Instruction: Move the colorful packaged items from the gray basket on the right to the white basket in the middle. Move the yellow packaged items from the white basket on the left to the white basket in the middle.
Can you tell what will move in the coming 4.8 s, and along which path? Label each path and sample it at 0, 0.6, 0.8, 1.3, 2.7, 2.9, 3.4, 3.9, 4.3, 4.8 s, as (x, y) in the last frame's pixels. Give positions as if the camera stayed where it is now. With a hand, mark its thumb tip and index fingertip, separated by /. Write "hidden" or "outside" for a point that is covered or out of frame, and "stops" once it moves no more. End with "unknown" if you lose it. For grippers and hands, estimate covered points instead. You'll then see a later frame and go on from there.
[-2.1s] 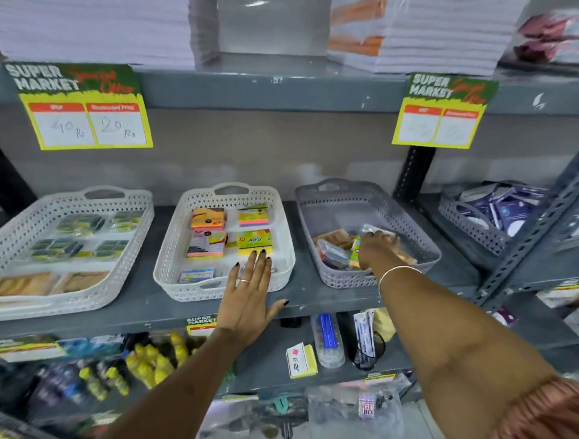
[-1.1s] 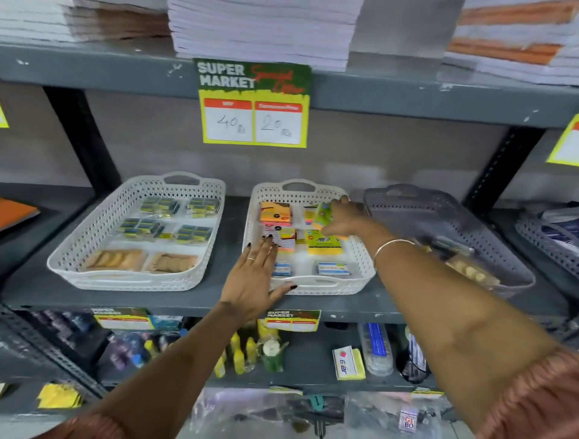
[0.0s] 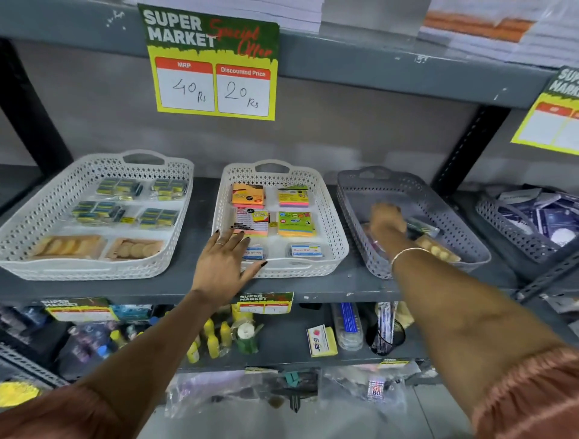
clear box of colorful pins: (372, 235) (374, 218) (339, 194) (302, 244) (311, 245) stops
clear pack of green and blue items: (394, 252) (394, 252) (394, 252) (394, 252) (396, 242) (355, 212) (133, 195) (147, 219) (150, 219) (153, 218)
left hand: (263, 250)/(239, 251) (263, 250)/(239, 252) (263, 250)/(238, 252) (262, 250)/(239, 251) (260, 255)/(241, 221) (206, 241)/(182, 216) (38, 267)/(33, 245) (43, 271)/(35, 244) (46, 277)/(35, 242) (130, 258)/(135, 227)
right hand: (378, 219)/(381, 214) (372, 232)/(372, 219) (333, 209)/(335, 205) (306, 252)/(302, 234) (385, 236)/(389, 234) (342, 211)/(347, 206) (135, 208)/(160, 197) (151, 228)/(167, 210) (157, 232)/(161, 202) (212, 190)/(221, 171)

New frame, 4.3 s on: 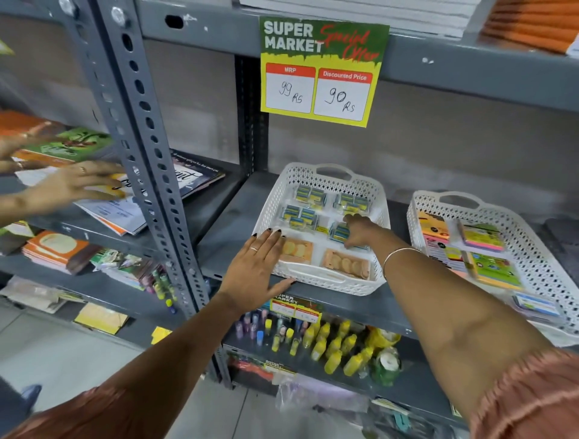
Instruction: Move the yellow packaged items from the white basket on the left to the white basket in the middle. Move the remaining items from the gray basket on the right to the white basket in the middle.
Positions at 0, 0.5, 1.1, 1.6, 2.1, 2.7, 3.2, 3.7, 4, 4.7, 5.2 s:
brown pack of wooden pieces: outside outside outside outside outside (336, 217) (280, 238) (292, 241) stops
left hand: (292, 276)/(276, 240) (395, 285)/(375, 250) outside/(575, 304) outside/(530, 319) (506, 315)/(470, 270) (313, 272)/(274, 231) (297, 277)/(266, 240) (332, 267)/(299, 229) (469, 278)/(428, 235) outside/(534, 319) outside/(576, 305)
right hand: (346, 246)/(347, 217) (428, 222)/(434, 202) outside outside outside (328, 227)/(340, 213) (279, 246)/(287, 233) (333, 244)/(336, 207) (450, 232)/(457, 206) outside outside

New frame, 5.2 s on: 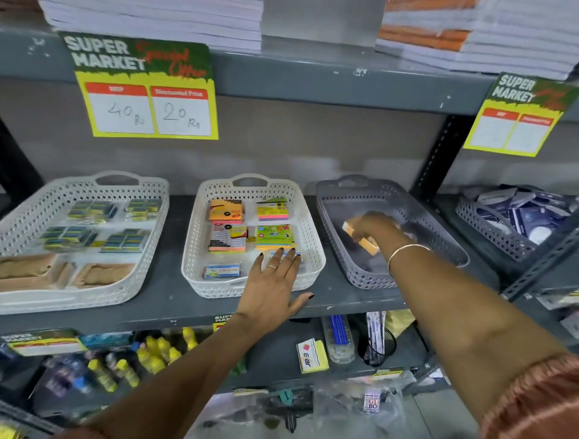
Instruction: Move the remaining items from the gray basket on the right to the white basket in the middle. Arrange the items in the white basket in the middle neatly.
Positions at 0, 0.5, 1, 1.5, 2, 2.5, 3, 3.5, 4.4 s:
yellow-tan pack of wooden pieces: (360, 235) (187, 193) (85, 267) (84, 269) (97, 268) stops
clear box with blue label: (400, 234) (400, 234) (400, 234) (400, 234) (400, 234) (408, 233) (373, 233) (260, 211) (223, 264)
left hand: (313, 289)/(299, 249) (130, 267)/(110, 255) (36, 295)/(18, 259) (36, 295)/(23, 261) (172, 286)/(158, 256) (211, 309)/(184, 291) (212, 307)/(184, 291) (209, 307)/(184, 290) (215, 241)/(195, 221)
right hand: (350, 246)/(362, 240) (190, 204)/(203, 188) (80, 276)/(104, 251) (79, 284)/(101, 250) (236, 212)/(249, 191) (381, 232)/(393, 222) (377, 235)/(391, 226) (257, 225)/(266, 211) (252, 240)/(263, 232)

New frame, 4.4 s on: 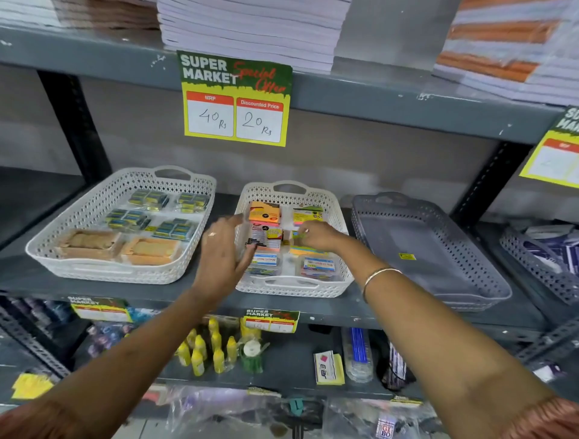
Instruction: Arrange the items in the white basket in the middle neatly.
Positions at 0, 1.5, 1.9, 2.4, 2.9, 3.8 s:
brown pack of wooden pieces: (90, 242) (90, 242) (90, 242) (90, 242) (109, 244) (111, 249)
yellow-tan pack of wooden pieces: (150, 249) (150, 249) (150, 249) (150, 249) (145, 249) (177, 258)
left hand: (258, 239)/(242, 218) (263, 256)/(269, 224) (262, 254)/(269, 221) (169, 212)/(163, 195) (102, 241)/(102, 240) (121, 231)/(130, 202)
right hand: (289, 243)/(299, 237) (307, 260)/(301, 227) (308, 260)/(300, 226) (206, 212)/(210, 191) (153, 263)/(154, 236) (176, 241)/(183, 218)

